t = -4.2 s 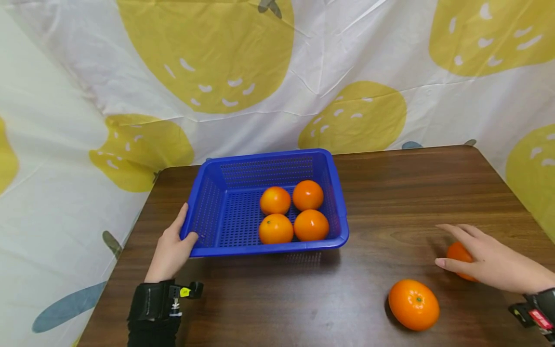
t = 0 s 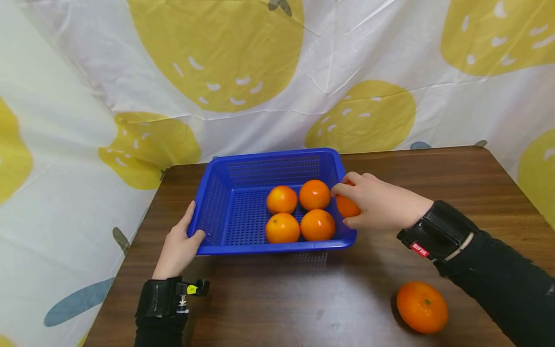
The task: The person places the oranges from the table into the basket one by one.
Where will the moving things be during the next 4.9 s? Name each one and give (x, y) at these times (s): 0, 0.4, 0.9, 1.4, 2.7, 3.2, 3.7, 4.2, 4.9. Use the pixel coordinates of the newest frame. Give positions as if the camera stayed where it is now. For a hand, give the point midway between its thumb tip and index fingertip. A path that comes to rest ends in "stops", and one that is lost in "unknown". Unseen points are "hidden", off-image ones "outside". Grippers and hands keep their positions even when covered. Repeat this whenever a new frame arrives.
orange: (351, 203) (334, 205) (316, 204) (297, 205) (253, 212) (246, 221) (243, 226) (243, 229) (243, 231)
right hand: (331, 207) (316, 207) (300, 208) (281, 209) (240, 213) (232, 222) (229, 228) (229, 230) (230, 232)

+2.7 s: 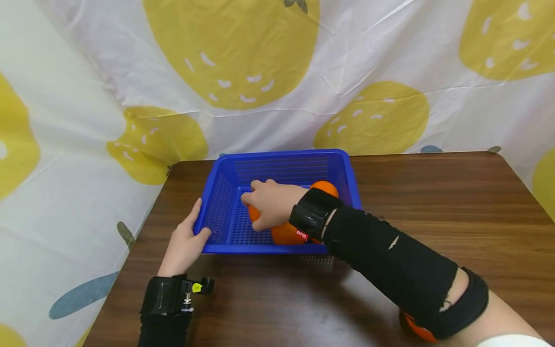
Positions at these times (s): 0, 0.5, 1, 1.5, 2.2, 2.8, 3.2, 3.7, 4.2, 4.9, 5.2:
orange: (261, 212) (254, 221) (250, 226) stops
right hand: (247, 213) (239, 221) (235, 227) (235, 229) (236, 231) (233, 229) (236, 225) (250, 222) (263, 222) (290, 223) (305, 226)

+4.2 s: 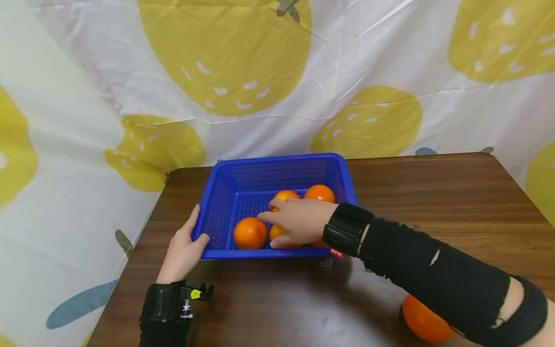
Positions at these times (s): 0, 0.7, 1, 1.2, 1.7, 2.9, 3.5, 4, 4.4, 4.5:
right hand: (261, 226) (287, 226) (301, 229) (313, 230) (338, 234) (392, 275) (391, 289) (386, 297) (387, 306) (387, 309)

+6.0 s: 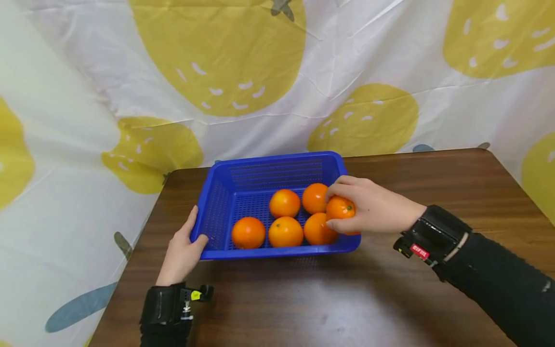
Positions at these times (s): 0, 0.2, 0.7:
orange with green stem: (343, 211) (332, 206) (304, 198)
right hand: (319, 213) (309, 208) (284, 201)

